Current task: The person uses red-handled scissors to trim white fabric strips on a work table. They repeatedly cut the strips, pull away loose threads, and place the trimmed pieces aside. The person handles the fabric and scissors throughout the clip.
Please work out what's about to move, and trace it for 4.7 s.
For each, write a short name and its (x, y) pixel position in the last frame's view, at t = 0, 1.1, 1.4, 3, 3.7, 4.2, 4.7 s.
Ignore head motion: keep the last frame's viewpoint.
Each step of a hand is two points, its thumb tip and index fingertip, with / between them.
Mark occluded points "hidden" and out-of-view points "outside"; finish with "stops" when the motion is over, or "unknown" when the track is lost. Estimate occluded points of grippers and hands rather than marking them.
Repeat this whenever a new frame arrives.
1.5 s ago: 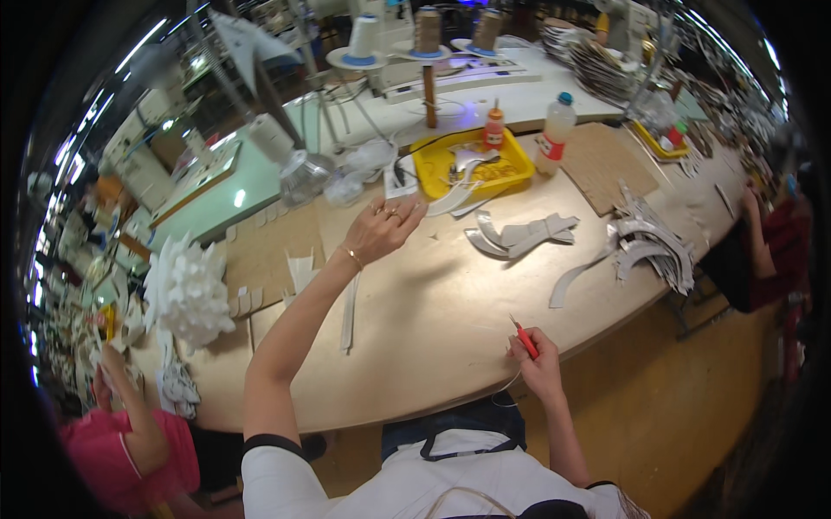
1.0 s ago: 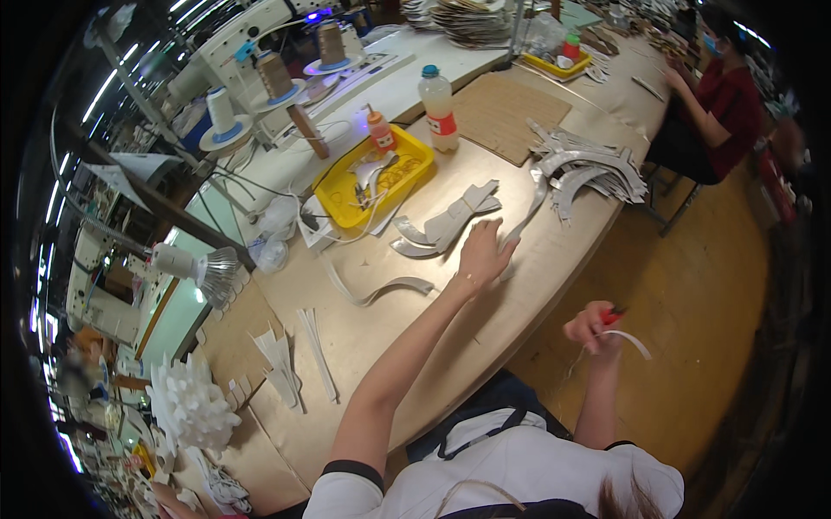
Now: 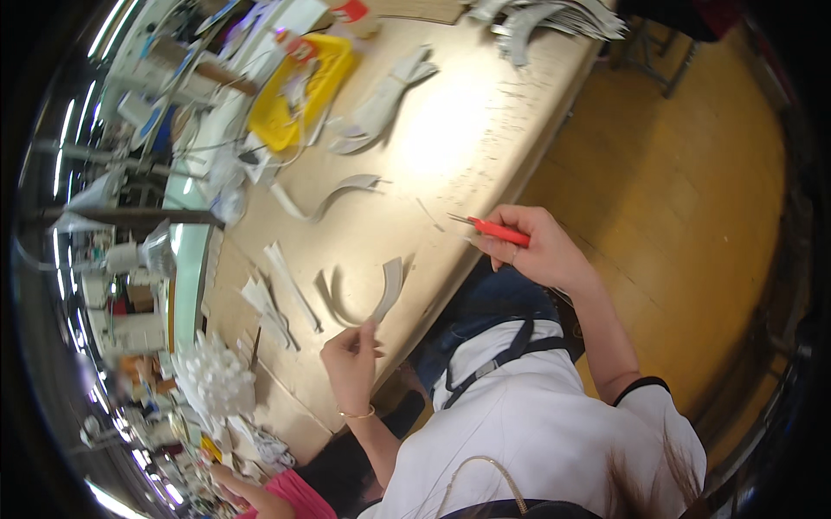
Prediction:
red-handled thread snips: (496, 231) (615, 339) (578, 333) hidden (766, 367) (745, 351) (563, 331)
long thin white tape: (473, 241) (525, 316) (497, 337) (745, 327) (727, 457) (673, 227) (584, 233)
left hand: (374, 319)/(381, 326) (585, 360)/(597, 303) (305, 513)/(395, 390) (669, 31)/(733, 53) unknown
right hand: (476, 242)/(483, 245) (603, 332)/(605, 338) (572, 326)/(576, 333) unknown

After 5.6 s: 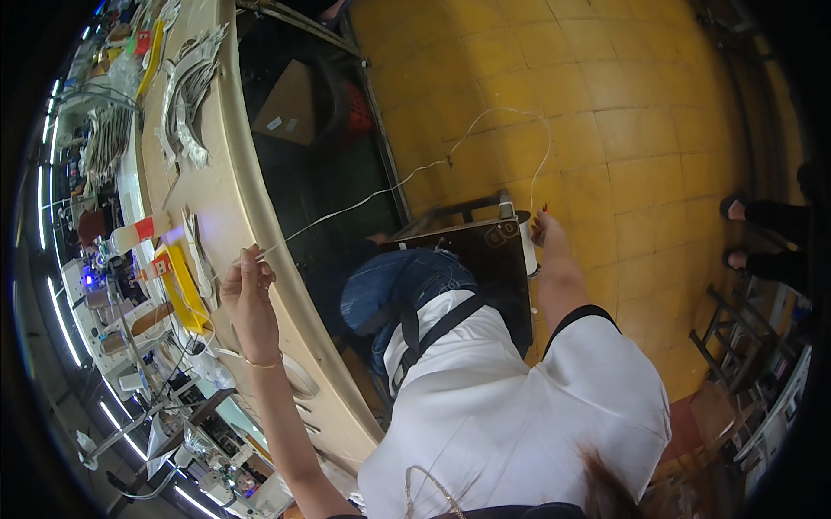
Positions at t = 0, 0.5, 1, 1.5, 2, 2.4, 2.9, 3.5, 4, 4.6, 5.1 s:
red-handled thread snips: (544, 210) (551, 208) (647, 205) (622, 169) (575, 114) (496, 48) (269, 342) (274, 360) (261, 344) (240, 337) (258, 353)
long thin white tape: (418, 171) (417, 179) (423, 164) (460, 198) (425, 122) (357, 209) (276, 368) (285, 378) (291, 361) (284, 356) (290, 369)
curved white fabric strip: (303, 387) (303, 387) (303, 387) (303, 387) (303, 387) (303, 387) (303, 387) (303, 387) (307, 401) (313, 390) (312, 353)
left hand: (241, 255)/(258, 249) (241, 260)/(257, 255) (217, 302)/(229, 292) (184, 304)/(196, 287) (132, 291)/(140, 274) (265, 283)/(276, 270) (267, 367)/(266, 357) (281, 385)/(282, 378) (302, 376)/(294, 375) (286, 347)/(273, 342) (316, 360)/(318, 370)
right hand: (537, 208)/(535, 216) (535, 206)/(532, 212) (638, 191)/(633, 194) (791, 148)/(783, 145) unknown

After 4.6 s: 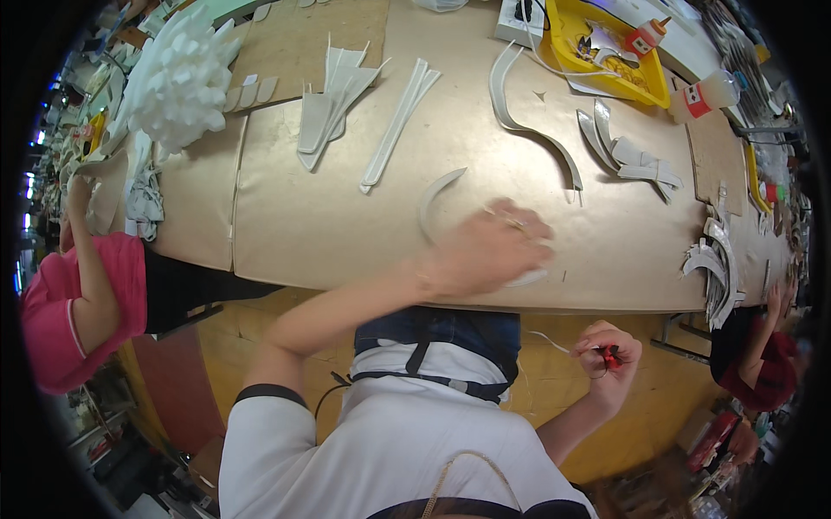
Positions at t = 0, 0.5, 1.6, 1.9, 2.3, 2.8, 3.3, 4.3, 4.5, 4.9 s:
red-handled thread snips: (609, 357) (581, 340) (587, 349) (562, 330) (472, 288) (464, 281) (430, 306) (469, 301) (463, 293) (456, 274)
long thin white tape: (551, 341) (531, 330) (560, 335) (526, 311) (426, 272) (428, 255) (424, 257) (409, 285) (433, 253) (430, 245)
curved white fabric strip: (435, 237) (482, 255) (489, 267) (485, 269) (467, 251) stops
left hand: (529, 274)/(539, 254) (465, 245)/(445, 230) (550, 322)/(559, 265) (511, 328)/(539, 281) (408, 276)/(418, 267) (412, 237)/(415, 237) (408, 247)/(417, 251) (399, 287)/(405, 260) (403, 259)/(411, 241) (420, 231)/(415, 223)
right hand: (578, 350)/(581, 345) (548, 341)/(549, 333) (556, 351)/(557, 342) (530, 330)/(528, 328) (441, 290)/(441, 293) (441, 280)/(443, 272) (443, 278)/(443, 259) (430, 306)/(430, 303) (445, 290)/(442, 272) (447, 277)/(452, 277)

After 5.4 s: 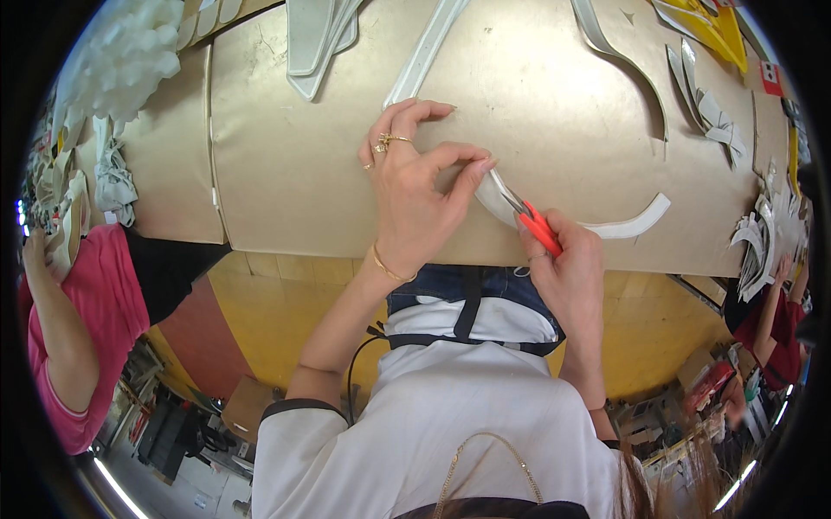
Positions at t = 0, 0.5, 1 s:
left hand: (483, 164)/(476, 158) (482, 162)/(476, 157) (475, 161)/(466, 135)

